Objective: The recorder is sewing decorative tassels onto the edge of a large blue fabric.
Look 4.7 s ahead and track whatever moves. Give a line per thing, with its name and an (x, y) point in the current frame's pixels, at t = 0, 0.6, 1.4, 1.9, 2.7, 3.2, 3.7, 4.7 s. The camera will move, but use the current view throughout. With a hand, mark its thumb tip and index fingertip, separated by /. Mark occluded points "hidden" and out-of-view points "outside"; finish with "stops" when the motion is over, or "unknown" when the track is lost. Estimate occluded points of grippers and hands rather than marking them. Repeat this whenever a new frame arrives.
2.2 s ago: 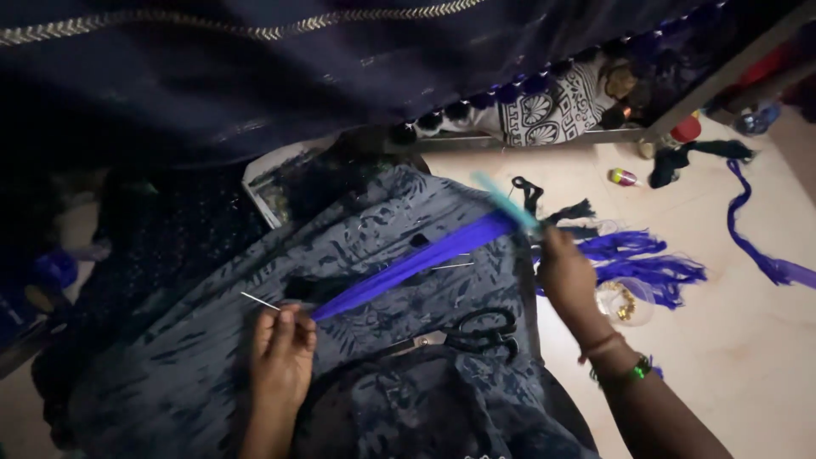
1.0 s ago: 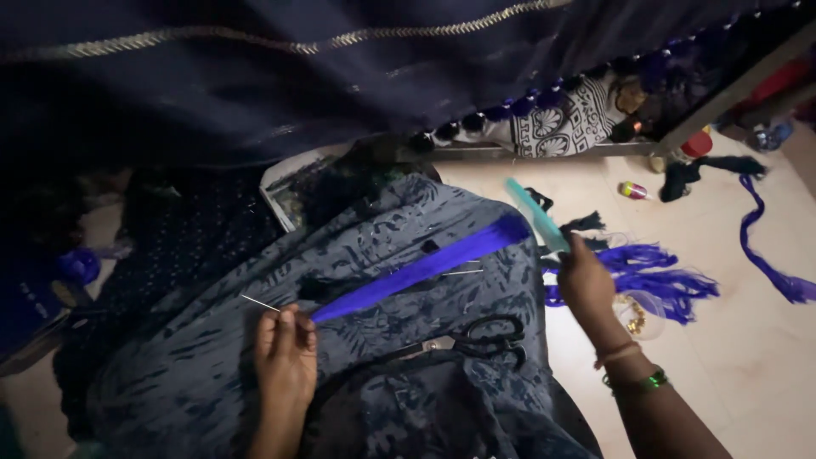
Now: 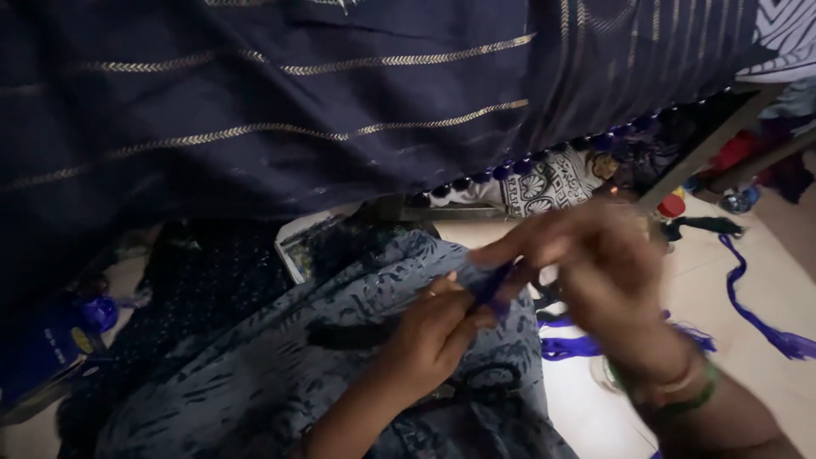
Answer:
blue silk thread bundle: (495, 287) (628, 249) hidden hidden hidden (460, 263) (452, 256) (435, 243)
threaded sewing needle: hidden hidden (464, 236) (450, 238) (430, 240) hidden hidden (460, 212)
navy fabric with metallic stripes: (344, 102) (344, 102) (335, 118) (327, 123) (311, 125) (318, 109) (310, 111) (301, 110)
left hand: (479, 319)/(474, 314) (410, 291)/(399, 267) (427, 205)/(445, 223) (424, 239)/(424, 239) (422, 242)/(436, 259) (423, 244)/(413, 284) (425, 229)/(440, 250) (424, 225)/(448, 246)
right hand: (558, 248)/(545, 240) (744, 202)/(728, 186) (468, 259)/(465, 251) (458, 246)/(452, 248) (440, 251)/(433, 258) (466, 260)/(485, 249) (439, 250)/(449, 242) (479, 186)/(489, 183)

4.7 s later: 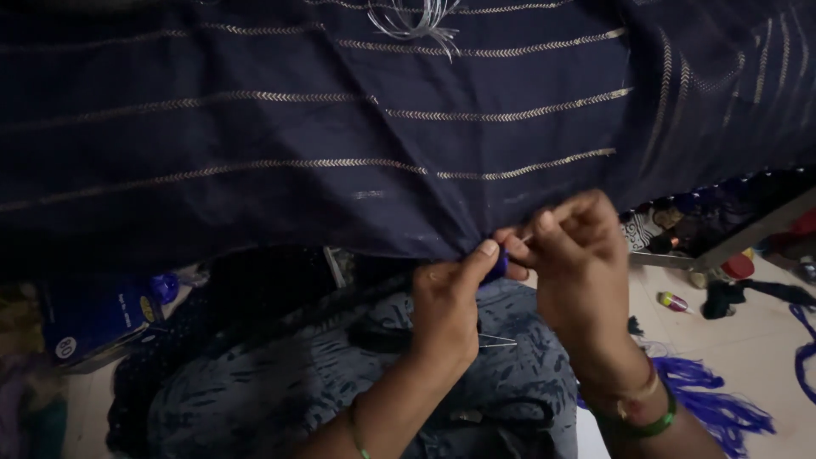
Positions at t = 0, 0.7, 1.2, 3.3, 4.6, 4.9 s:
blue silk thread bundle: (497, 264) (504, 260) (523, 224) hidden (480, 292) (476, 294)
navy fabric with metallic stripes: (395, 128) (394, 131) (375, 139) (390, 155) (455, 136) (447, 139)
left hand: (487, 245)/(508, 268) (487, 250)/(502, 273) (480, 242)/(502, 255) (483, 253)/(480, 250) (439, 256)/(445, 263) (493, 258)/(493, 258)
right hand: (550, 216)/(559, 214) (552, 213)/(557, 217) (601, 172)/(613, 175) unknown

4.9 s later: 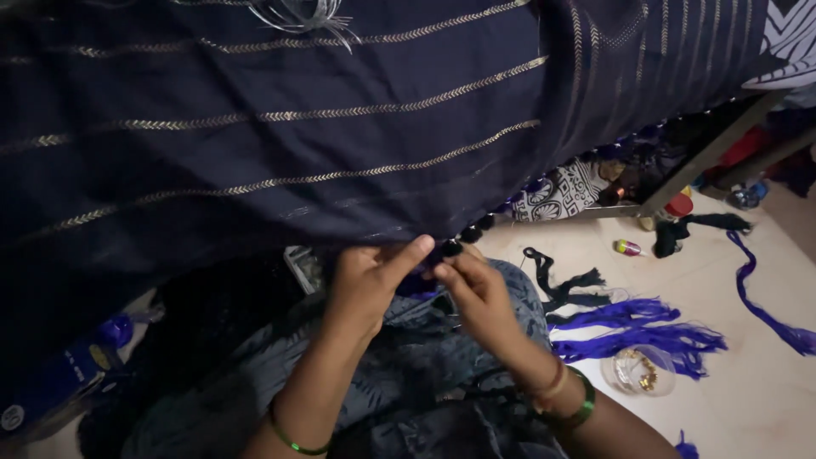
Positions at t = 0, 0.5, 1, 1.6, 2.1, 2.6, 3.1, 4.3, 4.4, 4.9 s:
teal comb: hidden hidden hidden hidden (408, 405) (520, 266) (518, 232) (399, 406) (392, 376) (392, 376)
blue silk thread bundle: (416, 280) (409, 289) (402, 288) (404, 284) (395, 282) (409, 267) (399, 293) (412, 281) (410, 265) (400, 302)
navy fabric with metallic stripes: (357, 128) (324, 133) (317, 143) (323, 147) (295, 135) (285, 140) (291, 149) (286, 127) (286, 127) (267, 148)
left hand: (424, 243)/(425, 241) (425, 237)/(426, 228) (419, 223)/(405, 196) (407, 212)/(415, 204) (417, 220)/(418, 205) (418, 221)/(429, 229) (420, 222)/(422, 229) (419, 255)/(429, 255) (416, 262)/(428, 261) (411, 271)/(402, 247)
right hand: (437, 271)/(434, 269) (432, 411)/(426, 395) (475, 335)/(470, 335) (425, 414)/(414, 403) (403, 427)/(384, 411) (476, 298)/(448, 293) (469, 265)/(439, 248) (434, 399)/(417, 365) (437, 314)/(438, 276) (423, 236)/(412, 254)

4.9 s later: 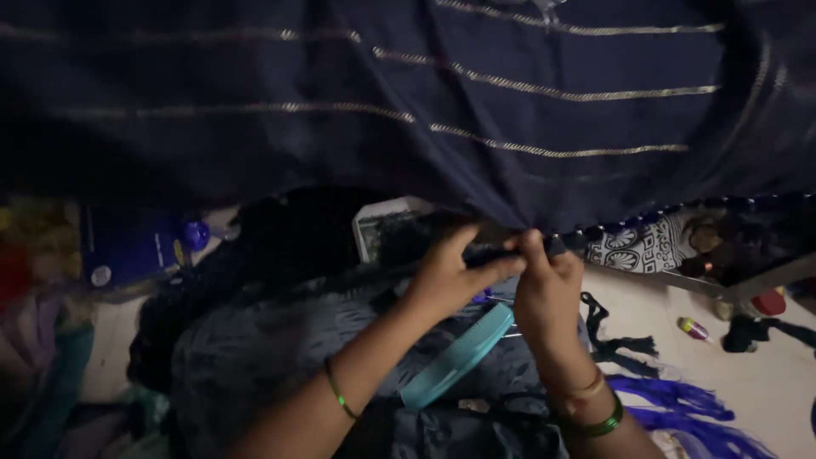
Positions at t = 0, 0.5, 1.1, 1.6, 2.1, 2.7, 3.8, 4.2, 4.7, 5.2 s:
blue silk thread bundle: (491, 288) (514, 243) (487, 285) (498, 279) (499, 275) (529, 253) (514, 253) (517, 247) (489, 294) (485, 286)
navy fabric with metallic stripes: (414, 108) (410, 111) (411, 99) (401, 105) (401, 100) (440, 91) (422, 110) (435, 115) (446, 104) (423, 101)
thin silver thread strand: hidden hidden hidden hidden hidden (546, 286) (519, 287) (540, 305) (567, 269) (532, 243)
left hand: (521, 260)/(513, 237) (518, 252)/(511, 246) (530, 241)/(527, 254) (532, 228)/(522, 234) (531, 233)/(522, 228) (527, 234)/(528, 241) (515, 230)/(520, 237) (518, 226)/(521, 231) (533, 247)/(528, 252) (519, 253)/(522, 251)
right hand: (529, 234)/(510, 248) (547, 249)/(532, 278) (534, 256)/(515, 270) (702, 30)/(681, 47) outside (566, 301)/(559, 301) (536, 321)/(525, 264) (597, 356)/(599, 308) (604, 325)/(604, 294) (557, 242)/(542, 232)

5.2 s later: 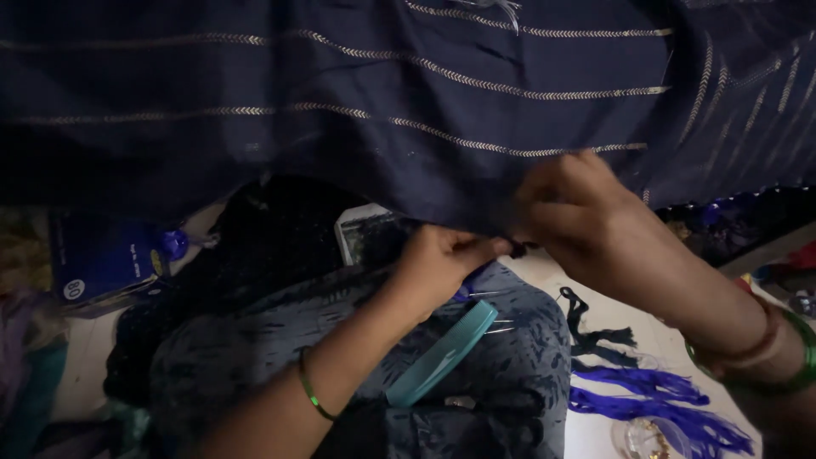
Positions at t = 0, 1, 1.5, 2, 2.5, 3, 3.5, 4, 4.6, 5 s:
blue silk thread bundle: (472, 280) (474, 247) (459, 257) (475, 245) (476, 278) (467, 259) (475, 286) (489, 284) (488, 245) (493, 248)
navy fabric with metallic stripes: (408, 107) (402, 106) (392, 107) (402, 104) (421, 108) (426, 101) (426, 94) (435, 96) (438, 108) (446, 111)
left hand: (503, 248)/(506, 246) (493, 243)/(495, 240) (493, 250)/(487, 239) (490, 242)/(479, 233) (503, 249)/(504, 243) (499, 253)/(491, 244) (495, 244)/(484, 231) (487, 238)/(486, 225) (502, 240)/(501, 233) (515, 248)/(500, 234)
right hand: (536, 235)/(522, 226) (506, 254)/(501, 231) (522, 249)/(490, 238) (502, 229)/(488, 208) (545, 250)/(535, 239) (544, 255)/(511, 237) (498, 235)/(478, 220) (493, 218)/(487, 207) (528, 226)/(530, 231) (524, 232)/(518, 236)

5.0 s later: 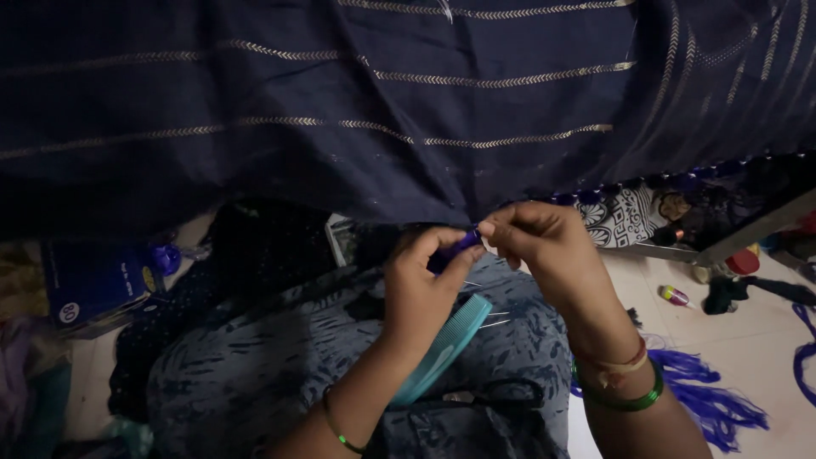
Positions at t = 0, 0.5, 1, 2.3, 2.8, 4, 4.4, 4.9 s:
blue silk thread bundle: (456, 249) (457, 257) (453, 258) (474, 247) hidden hidden hidden (479, 241)
navy fabric with metallic stripes: (395, 110) (384, 121) (399, 105) (365, 111) (372, 109) stops
thin silver thread strand: (481, 235) (468, 231) (499, 259) (475, 239) (468, 236) hidden (477, 251) (475, 243)
left hand: (478, 247)/(464, 233) (459, 235)/(449, 229) (486, 255)/(479, 245) (467, 248)/(471, 249) (469, 248)/(466, 251) (467, 251)/(457, 253) (472, 250)/(472, 249) (472, 252)/(473, 247)
right hand: (488, 229)/(485, 234) (489, 230)/(487, 233) (486, 235)/(498, 235) (503, 239)/(500, 226) (483, 248)/(474, 231) (472, 248)/(463, 239) (484, 250)/(483, 236) (499, 231)/(492, 223)

